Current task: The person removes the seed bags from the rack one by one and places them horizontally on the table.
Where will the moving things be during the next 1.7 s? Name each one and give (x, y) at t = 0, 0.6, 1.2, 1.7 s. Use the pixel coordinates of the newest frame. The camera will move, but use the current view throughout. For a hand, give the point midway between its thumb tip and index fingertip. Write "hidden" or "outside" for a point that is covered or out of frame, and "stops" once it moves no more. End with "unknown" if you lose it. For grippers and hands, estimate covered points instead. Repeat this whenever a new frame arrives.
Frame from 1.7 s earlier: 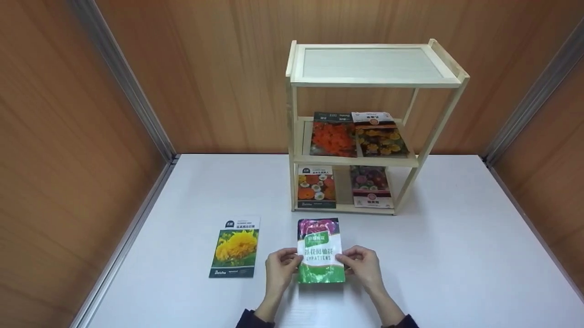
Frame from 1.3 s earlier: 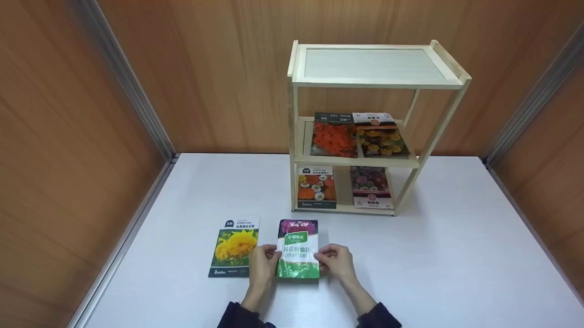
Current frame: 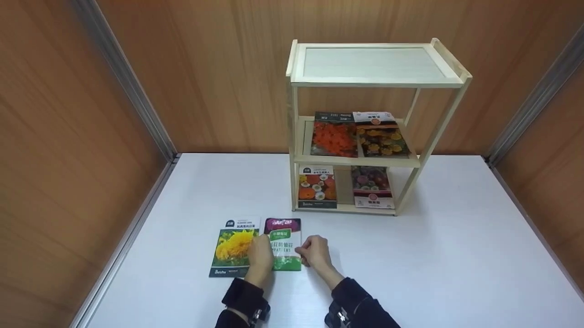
left hand: (264, 243) (277, 237) (305, 195) (320, 145)
right hand: (295, 251) (306, 243) (330, 197) (345, 148)

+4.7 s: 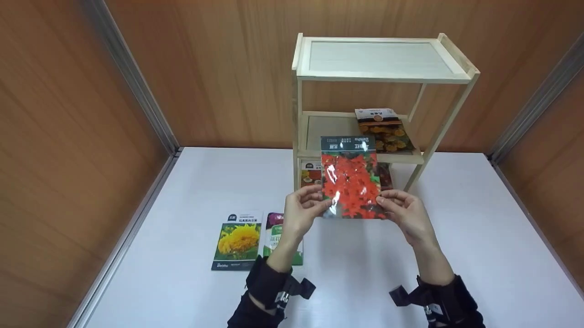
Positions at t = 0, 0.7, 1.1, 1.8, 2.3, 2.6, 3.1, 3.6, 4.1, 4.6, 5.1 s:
red flower seed bag: (351, 177) (344, 214) (344, 227) (342, 222) (340, 225) (347, 238) (344, 252) (342, 230) (329, 229) (331, 229) (343, 249)
left hand: (323, 195) (319, 232) (319, 244) (328, 246) (327, 249) (324, 256) (313, 263) (316, 243) (329, 244) (325, 248) (326, 262)
right hand: (374, 198) (364, 236) (361, 247) (356, 245) (355, 246) (371, 233) (378, 247) (374, 243) (354, 247) (355, 250) (364, 256)

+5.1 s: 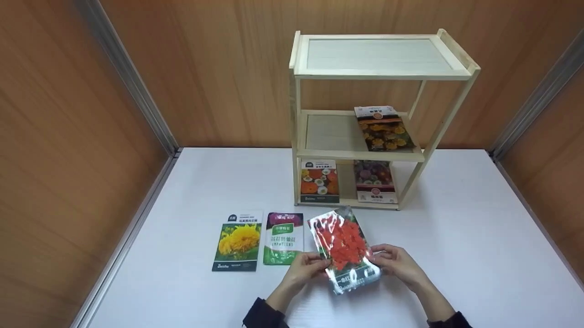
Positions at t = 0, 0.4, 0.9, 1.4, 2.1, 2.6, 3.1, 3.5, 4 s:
red flower seed bag: (344, 249) (345, 248) (335, 244) stops
left hand: (327, 262) (321, 257) (312, 248) (306, 246) (308, 246) (317, 240) (332, 204) (351, 157) unknown
right hand: (365, 255) (363, 260) (351, 259) (347, 259) (348, 259) (358, 245) (373, 207) (389, 154) unknown

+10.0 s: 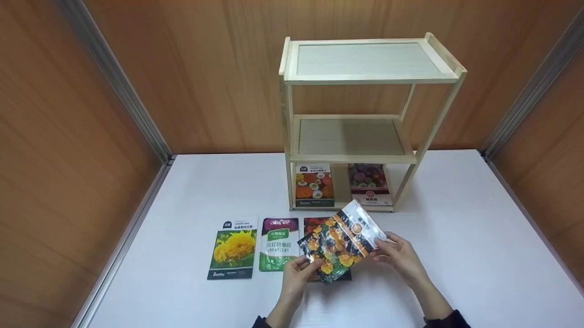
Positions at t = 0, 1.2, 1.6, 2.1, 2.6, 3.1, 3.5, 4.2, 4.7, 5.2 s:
orange marigold seed bag: (343, 241) (326, 239) (326, 241) (349, 261) (354, 272) (366, 259) (375, 253) (376, 249) (376, 249) (367, 247)
left hand: (317, 258) (323, 253) (322, 254) (331, 270) (329, 276) (337, 261) (347, 254) (353, 254) (351, 250) (325, 225)
right hand: (370, 239) (353, 252) (351, 257) (369, 261) (368, 270) (381, 264) (390, 261) (395, 258) (394, 253) (368, 225)

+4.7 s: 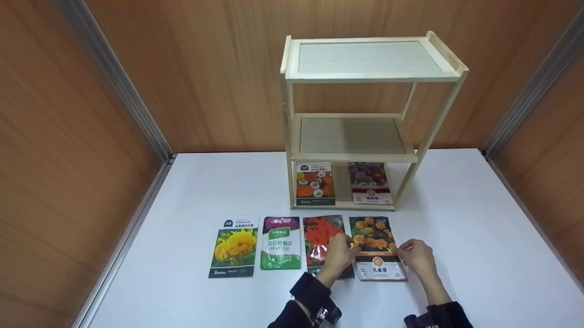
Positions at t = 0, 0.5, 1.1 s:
left hand: (352, 248) (326, 224) unknown
right hand: (395, 252) (369, 224) unknown

